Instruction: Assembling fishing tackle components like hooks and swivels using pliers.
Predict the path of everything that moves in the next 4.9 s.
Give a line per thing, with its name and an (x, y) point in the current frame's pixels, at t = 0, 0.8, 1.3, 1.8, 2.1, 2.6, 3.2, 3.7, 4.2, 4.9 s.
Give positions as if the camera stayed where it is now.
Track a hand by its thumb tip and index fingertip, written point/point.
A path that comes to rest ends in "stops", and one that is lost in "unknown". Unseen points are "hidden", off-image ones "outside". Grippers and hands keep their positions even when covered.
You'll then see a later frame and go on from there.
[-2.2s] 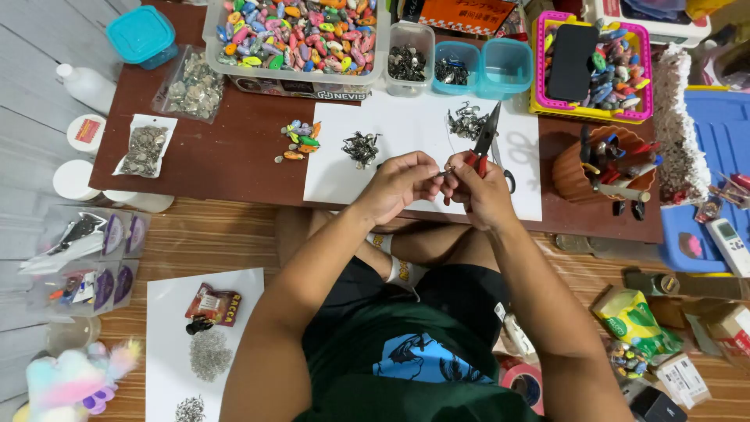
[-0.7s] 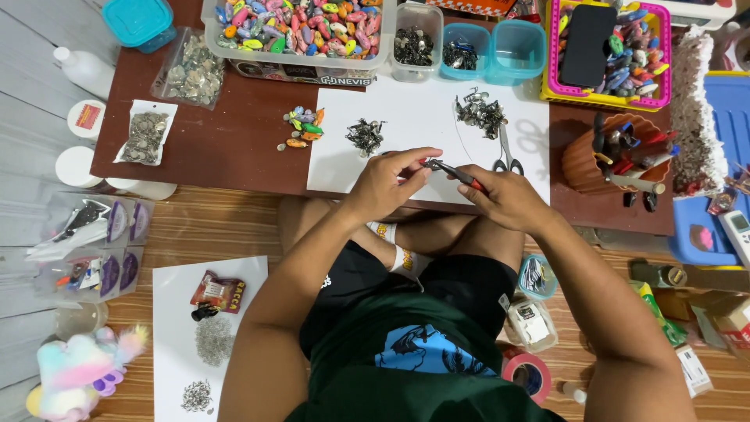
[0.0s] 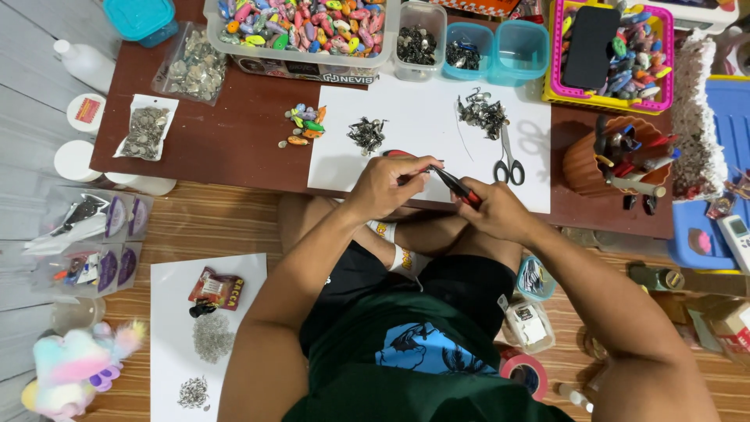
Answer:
large red-handled long-nose pliers: (461, 190) (473, 143) (475, 150) (458, 179) (457, 180) (457, 184) (450, 181) (481, 143) (501, 149) (503, 147)
dark fishing hook with swivel: (428, 169) (419, 160) (424, 163) (423, 163) (420, 166) (422, 169) (420, 164) (369, 121) hidden hidden
left hand: (425, 180)/(439, 164) (420, 172)/(428, 151) (424, 176)/(432, 152) (420, 174)/(432, 154) (422, 178)/(435, 158) (420, 181)/(435, 160) (419, 175)/(432, 157) (365, 128)/(367, 112) (364, 125)/(364, 122) (440, 133)/(442, 128)
right hand: (457, 208)/(459, 203) (464, 155)/(457, 144) (460, 166)/(457, 149) (459, 192)/(449, 176) (456, 193)/(445, 178) (459, 197)/(452, 187) (452, 199)/(445, 187) (473, 158)/(468, 136) (486, 159)/(492, 134) (484, 161)/(493, 139)

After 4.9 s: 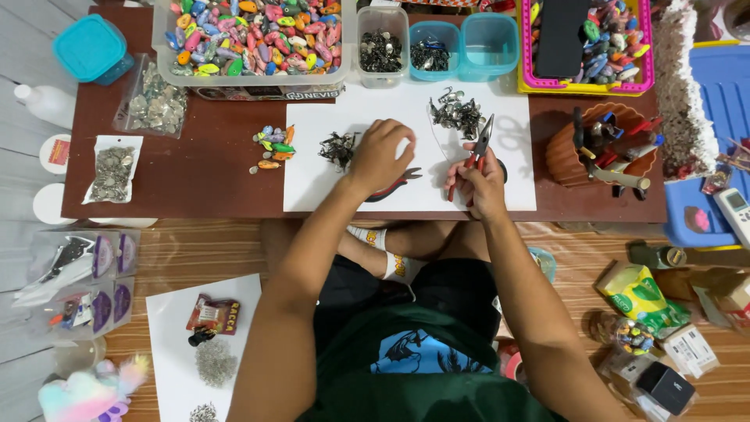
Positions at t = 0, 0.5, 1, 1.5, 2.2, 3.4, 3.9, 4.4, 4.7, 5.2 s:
large red-handled long-nose pliers: (479, 150) (478, 154) (479, 153) (479, 154) (478, 154) (449, 164) (444, 163) (451, 163) (445, 167) (443, 175)
left hand: (411, 146)/(412, 141) (447, 129)/(453, 115) (449, 127)/(452, 117) (451, 125)/(454, 119) (454, 123)/(458, 115) (409, 166)/(421, 160) (413, 170)/(417, 152) (420, 169)/(420, 159) (416, 162)/(421, 159) (415, 161)/(417, 165)
right hand: (461, 167)/(468, 143) (460, 169)/(467, 150) (462, 168)/(469, 150) (463, 169)/(469, 149) (464, 169)/(468, 151) (426, 174)/(431, 162) (422, 170)/(425, 174) (433, 166)/(429, 174) (428, 170)/(426, 176) (420, 176)/(422, 175)

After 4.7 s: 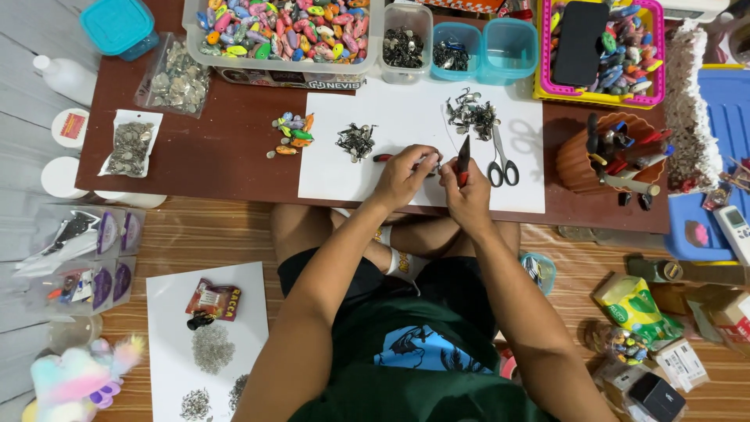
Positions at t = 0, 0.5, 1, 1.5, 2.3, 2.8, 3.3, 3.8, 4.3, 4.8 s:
large red-handled long-nose pliers: (463, 164) (459, 172) (474, 174) (475, 174) (487, 186) (487, 188) (482, 180) (440, 193) (430, 189) (434, 186)
small red-and-black pliers: (403, 168) (403, 168) (403, 168) (412, 175) (418, 170) (416, 171) (415, 167) (396, 145) (399, 150) (400, 151)
dark fishing hook with swivel: (438, 165) (435, 165) (449, 161) (450, 158) (450, 177) (448, 179) (446, 175) (426, 152) stops
left hand: (434, 157)/(439, 154) (433, 157)/(434, 161) (426, 151)/(427, 143) (417, 181)/(415, 161) (421, 176)/(420, 174) (422, 177)/(410, 178) (420, 169)/(402, 175) (406, 149)/(383, 150) (411, 154)/(388, 156) (412, 153)/(393, 156)
right hand: (445, 166)/(443, 171) (437, 171)/(439, 171) (453, 166)/(454, 166) (454, 166)/(456, 165) (455, 181)/(459, 184) (453, 182)/(458, 185) (451, 179)/(455, 182) (438, 205)/(446, 165) (427, 205)/(439, 159) (436, 195)/(443, 156)

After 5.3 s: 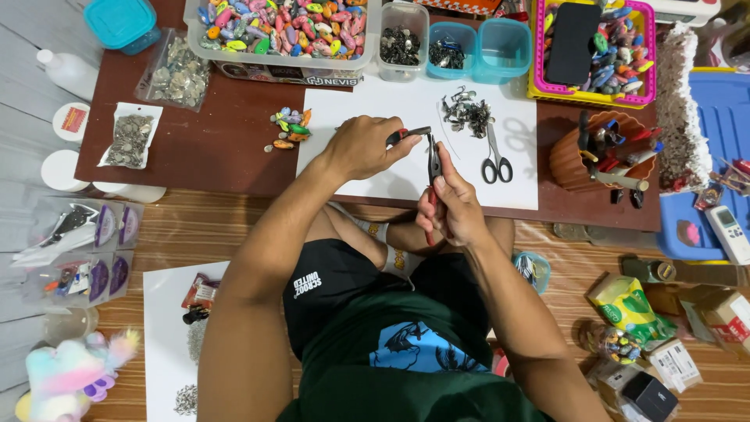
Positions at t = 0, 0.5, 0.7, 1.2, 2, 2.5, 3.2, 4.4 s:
large red-handled long-nose pliers: (435, 176) (424, 187) (421, 193) (467, 162) (455, 164) (454, 173) (455, 156) (452, 155)
small red-and-black pliers: (400, 136) (398, 126) (396, 125) (392, 129) (395, 138) (391, 135) (368, 131) (383, 135)
dark fishing hook with swivel: (430, 141) (429, 135) (427, 135) (419, 143) (426, 151) (422, 150) (398, 140) (413, 145)
left hand: (414, 136)/(393, 143) (409, 130)/(389, 134) (408, 129)/(388, 132) (405, 132)/(382, 137) (408, 142)/(385, 146) (404, 138)/(382, 142) (381, 134)/(359, 137) (395, 139)/(373, 143)
right hand: (439, 179)/(445, 143) (425, 197)/(441, 149) (422, 205)/(436, 157) (457, 173)/(452, 149) (450, 172)/(444, 156) (439, 186)/(436, 168) (440, 172)/(440, 149) (461, 162)/(459, 150)

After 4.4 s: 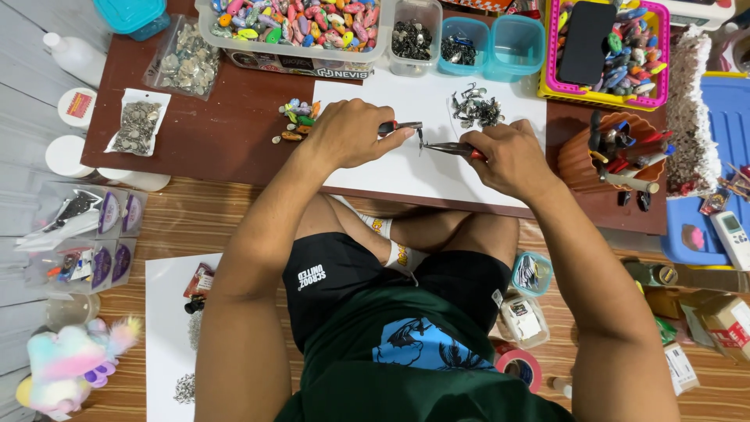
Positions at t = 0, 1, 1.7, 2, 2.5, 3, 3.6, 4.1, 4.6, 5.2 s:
large red-handled long-nose pliers: (461, 149) (459, 152) (487, 142) (492, 140) stops
small red-and-black pliers: (391, 127) (387, 118) (338, 115) (332, 122) (427, 117) (459, 118) (460, 116) (460, 107) stops
dark fishing hook with swivel: (421, 138) (417, 127) (362, 119) hidden hidden hidden hidden hidden hidden hidden
left hand: (403, 131)/(380, 135) (402, 119)/(379, 125) (347, 115)/(328, 120) (339, 129)/(322, 128) (438, 130)/(438, 122) (462, 124)/(467, 107) (458, 124)/(462, 109) (463, 114)/(460, 113) (461, 111)/(463, 112) (464, 111)/(465, 108)
right hand: (470, 157)/(468, 144) (451, 162)/(455, 158) (474, 155)/(466, 141) (480, 154)/(471, 139) (486, 154)/(478, 143) stops

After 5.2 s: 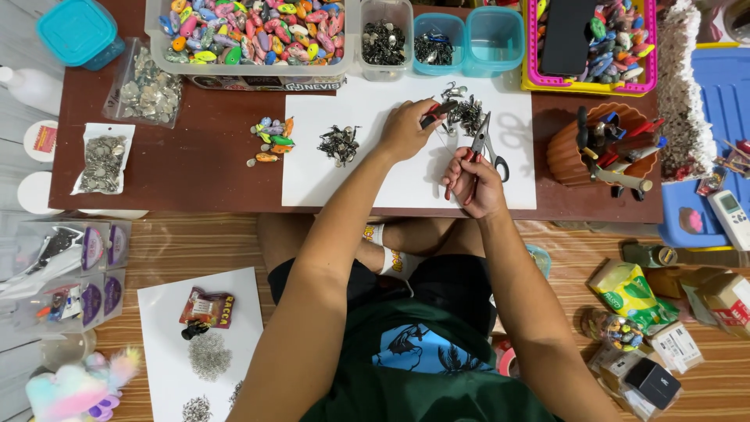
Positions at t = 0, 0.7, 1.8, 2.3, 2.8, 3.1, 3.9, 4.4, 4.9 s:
large red-handled long-nose pliers: (477, 148) (474, 151) (452, 170) (458, 170) (458, 179) (459, 179) (477, 189) stops
small red-and-black pliers: (431, 116) (386, 146) (389, 180) (395, 181) (391, 160) (395, 155) (409, 165) (406, 170) (404, 170)
dark fishing hook with swivel: hidden (421, 152) (413, 174) (419, 180) (417, 181) (420, 177) (439, 177) stops
left hand: (440, 121)/(441, 117) (412, 148)/(411, 146) (404, 177)/(410, 171) (403, 178)/(413, 168) (413, 170)/(411, 161) (415, 167)/(414, 155) (416, 172)/(407, 185) (414, 172)/(400, 180) (414, 169)/(395, 181)
right hand: (465, 162)/(458, 151) (452, 163)/(448, 151) (424, 181)/(426, 180) (429, 178)/(428, 182) (426, 185)/(426, 182) (426, 183)/(427, 180) (443, 180)/(443, 183) stops

